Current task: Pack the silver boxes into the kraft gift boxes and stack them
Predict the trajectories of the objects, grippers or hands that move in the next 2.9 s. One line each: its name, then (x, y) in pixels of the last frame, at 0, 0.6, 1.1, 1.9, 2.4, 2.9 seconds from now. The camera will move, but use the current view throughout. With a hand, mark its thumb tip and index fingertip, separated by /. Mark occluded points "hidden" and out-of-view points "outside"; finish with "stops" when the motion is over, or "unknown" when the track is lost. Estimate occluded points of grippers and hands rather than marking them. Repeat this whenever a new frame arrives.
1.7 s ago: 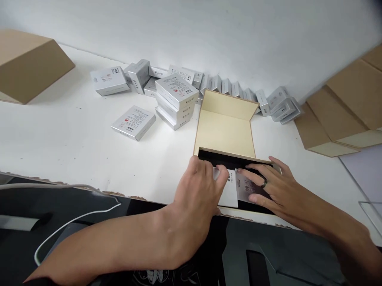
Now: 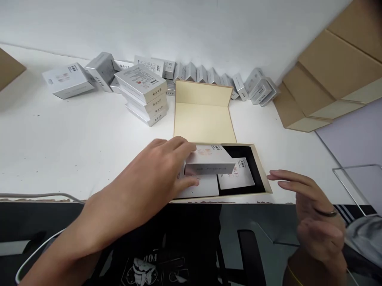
small silver box: (208, 159) (242, 171) (233, 174) (232, 178) (235, 182) (233, 177)
left hand: (193, 177)/(192, 160) (243, 245)/(240, 194) (210, 198)/(209, 159) (207, 208)/(217, 174) (214, 204)/(216, 175) (208, 206)/(217, 179)
right hand: (324, 228)/(278, 186) (344, 235)/(277, 190) (231, 200)/(217, 173) (233, 202)/(231, 188) (225, 203)/(230, 189) (224, 201)/(225, 184)

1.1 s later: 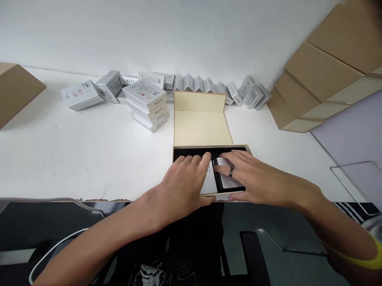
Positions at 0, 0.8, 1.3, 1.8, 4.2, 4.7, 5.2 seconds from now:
kraft gift box: (208, 151) (208, 151) (208, 151) (208, 151) (227, 179) stops
small silver box: (230, 173) (230, 177) (233, 181) (231, 177) hidden hidden hidden
left hand: (209, 195)/(207, 159) (206, 205)/(215, 173) (212, 201)/(214, 175) (207, 204)/(215, 179) (177, 211)/(171, 210) (174, 206)/(169, 217) (173, 203)/(168, 208)
right hand: (228, 198)/(215, 173) (230, 200)/(229, 187) (223, 201)/(228, 188) (223, 199)/(223, 184) (246, 207)/(273, 202) (246, 202)/(262, 214) (247, 200)/(257, 216)

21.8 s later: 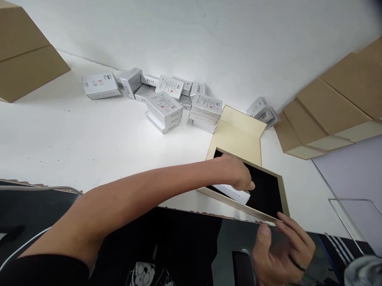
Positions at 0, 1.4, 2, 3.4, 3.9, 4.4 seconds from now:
kraft gift box: (246, 175) (243, 176) (248, 176) (241, 176) (236, 155) (245, 172)
small silver box: (232, 191) (221, 184) hidden hidden hidden hidden
small silver box: (164, 105) (163, 98) (233, 195) (228, 187) stops
small silver box: (164, 119) (164, 119) (164, 119) (159, 106) (197, 143) (244, 189)
left hand: (253, 187)/(243, 186) (178, 114)/(159, 87) (238, 185)/(237, 182) (171, 119)/(155, 90) unknown
right hand: (256, 219)/(273, 219) (237, 205)/(253, 205) (237, 205)/(253, 205) (237, 205)/(255, 203) (238, 206)/(255, 207) (258, 223)/(287, 203)

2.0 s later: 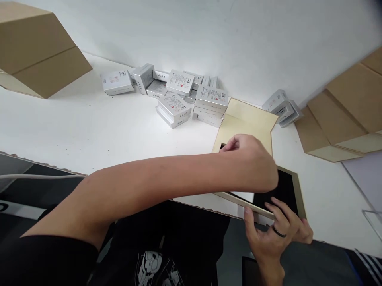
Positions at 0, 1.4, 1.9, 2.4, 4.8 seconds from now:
kraft gift box: (260, 175) (252, 174) (247, 152) (256, 169) (256, 169)
small silver box: (242, 193) (237, 184) stops
small silver box: (174, 106) (167, 97) (200, 131) (254, 186) (268, 199)
left hand: (248, 183)/(247, 180) (179, 111)/(163, 82) unknown
right hand: (246, 204)/(265, 206) (246, 205)/(267, 204) (247, 205)/(266, 208) (269, 225)/(306, 206) unknown

